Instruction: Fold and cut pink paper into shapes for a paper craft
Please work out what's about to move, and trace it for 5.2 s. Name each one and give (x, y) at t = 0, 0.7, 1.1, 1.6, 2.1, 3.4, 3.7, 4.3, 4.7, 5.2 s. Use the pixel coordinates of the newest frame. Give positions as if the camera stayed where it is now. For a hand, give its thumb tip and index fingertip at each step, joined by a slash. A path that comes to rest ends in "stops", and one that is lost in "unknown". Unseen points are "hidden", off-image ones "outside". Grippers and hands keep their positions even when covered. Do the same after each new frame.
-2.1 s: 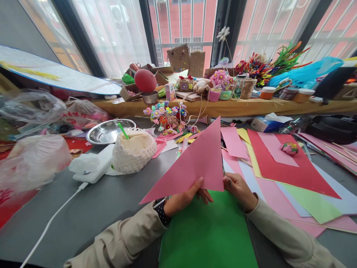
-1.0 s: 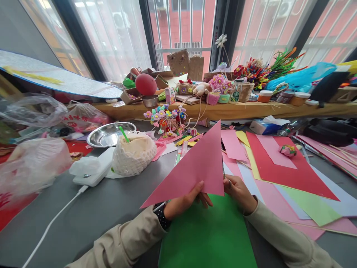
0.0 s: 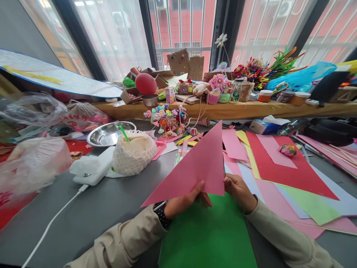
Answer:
pink folded paper sheet: (197, 170) (198, 170) (198, 170) (199, 171) (200, 172) (192, 156) (175, 150) (200, 169) (196, 184) (198, 186)
small metal scissors: (225, 174) (225, 173) (226, 173) (226, 173) (227, 173) (244, 158) (218, 176) (245, 156) (236, 162) (240, 165)
left hand: (203, 181)/(213, 207) (203, 181)/(213, 207) (203, 181)/(213, 207) (203, 182)/(213, 207) (205, 183)/(213, 208) (193, 168)/(193, 168) (183, 157)/(186, 164) (188, 168)/(181, 180) (183, 164)/(180, 171) (183, 164)/(177, 172)
right hand: (224, 178)/(222, 188) (223, 178)/(222, 188) (224, 178)/(222, 187) (225, 177)/(222, 187) (226, 176)/(224, 186) (237, 160)/(232, 166) (220, 181)/(217, 193) (234, 160)/(233, 160) (239, 164)/(238, 163) (222, 179)/(219, 167)

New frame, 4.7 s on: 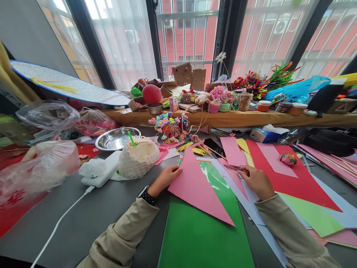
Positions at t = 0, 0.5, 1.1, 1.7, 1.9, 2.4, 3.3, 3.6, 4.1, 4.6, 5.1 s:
pink folded paper sheet: (196, 190) (199, 192) (197, 190) (198, 188) (200, 185) (209, 174) (211, 193) (211, 195) (206, 190) (203, 190) (202, 190)
left hand: (185, 169)/(181, 176) (185, 169)/(179, 177) (185, 170)/(180, 178) (182, 163)/(183, 176) (182, 163)/(182, 177) (188, 176)/(182, 181) (212, 214)/(213, 186) (207, 203)/(211, 182) (197, 204)/(200, 183) (181, 177)/(185, 179) (189, 183)/(182, 159)
right hand: (239, 171)/(239, 170) (222, 185)/(220, 174) (216, 221)/(203, 188) (219, 194)/(208, 182) (219, 187)/(212, 187) (231, 170)/(229, 167) (224, 179)/(221, 177) (225, 183)/(213, 174) (225, 193)/(210, 184) (220, 223)/(204, 198) (219, 220)/(205, 196)

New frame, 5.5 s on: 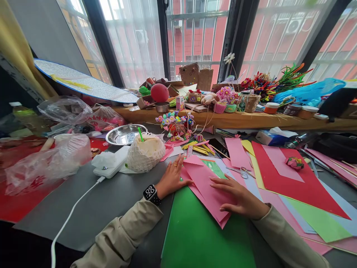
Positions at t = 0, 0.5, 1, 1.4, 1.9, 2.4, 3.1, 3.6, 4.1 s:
pink folded paper sheet: (206, 189) (206, 189) (206, 189) (207, 189) (207, 191) (209, 191) (209, 192) (211, 199) (224, 220)
left hand: (193, 183)/(185, 156) (192, 186)/(184, 154) (189, 185)/(183, 155) (190, 180)/(185, 156) (207, 189)/(209, 173) unknown
right hand: (222, 210)/(211, 185) (222, 210)/(211, 186) (222, 210)/(210, 186) (221, 213)/(209, 188) (220, 209)/(209, 191) (221, 191)/(214, 183) (221, 192)/(214, 182) (223, 200)/(214, 185) (213, 196)/(206, 178)

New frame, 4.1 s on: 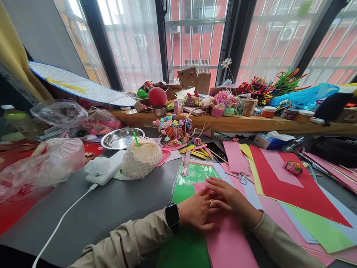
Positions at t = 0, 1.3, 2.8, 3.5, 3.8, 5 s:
left hand: (219, 229)/(230, 211) (198, 221)/(201, 199) (199, 226)/(201, 200) unknown

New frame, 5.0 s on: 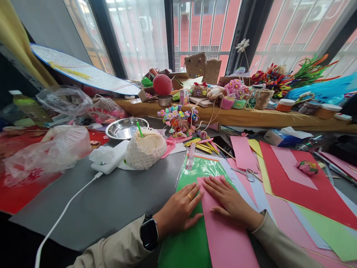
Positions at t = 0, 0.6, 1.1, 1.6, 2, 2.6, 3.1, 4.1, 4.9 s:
pink folded paper sheet: hidden hidden (224, 224) (221, 221) (215, 220) (209, 215) (208, 216) (208, 219) (207, 208)
left hand: (201, 216)/(205, 194) (201, 217)/(205, 194) (202, 219)/(209, 200) (201, 217)/(207, 199) (200, 205)/(204, 192) (203, 223)/(202, 187) (203, 222)/(202, 188) (209, 212)/(206, 175) (208, 212)/(205, 176)

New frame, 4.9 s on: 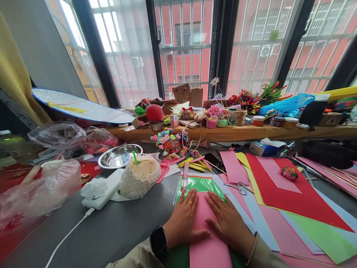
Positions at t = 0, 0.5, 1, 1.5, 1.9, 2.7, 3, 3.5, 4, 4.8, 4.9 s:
pink folded paper sheet: (208, 232) (210, 239) (211, 239) (211, 240) (209, 241) (211, 239) (211, 241) (212, 241) (212, 234) (224, 241) (226, 243)
left hand: (209, 235)/(201, 195) (215, 231)/(210, 196) (215, 226)/(209, 195) (216, 226)/(208, 196) unknown
right hand: (209, 218)/(205, 196) (207, 217)/(205, 193) (211, 220)/(207, 197) (216, 245)/(211, 213) outside/(214, 232) (228, 263)/(218, 225) (219, 224)/(214, 202) (210, 206)/(210, 189) (220, 190)/(222, 190) (220, 191)/(224, 197) (217, 196)/(222, 201)

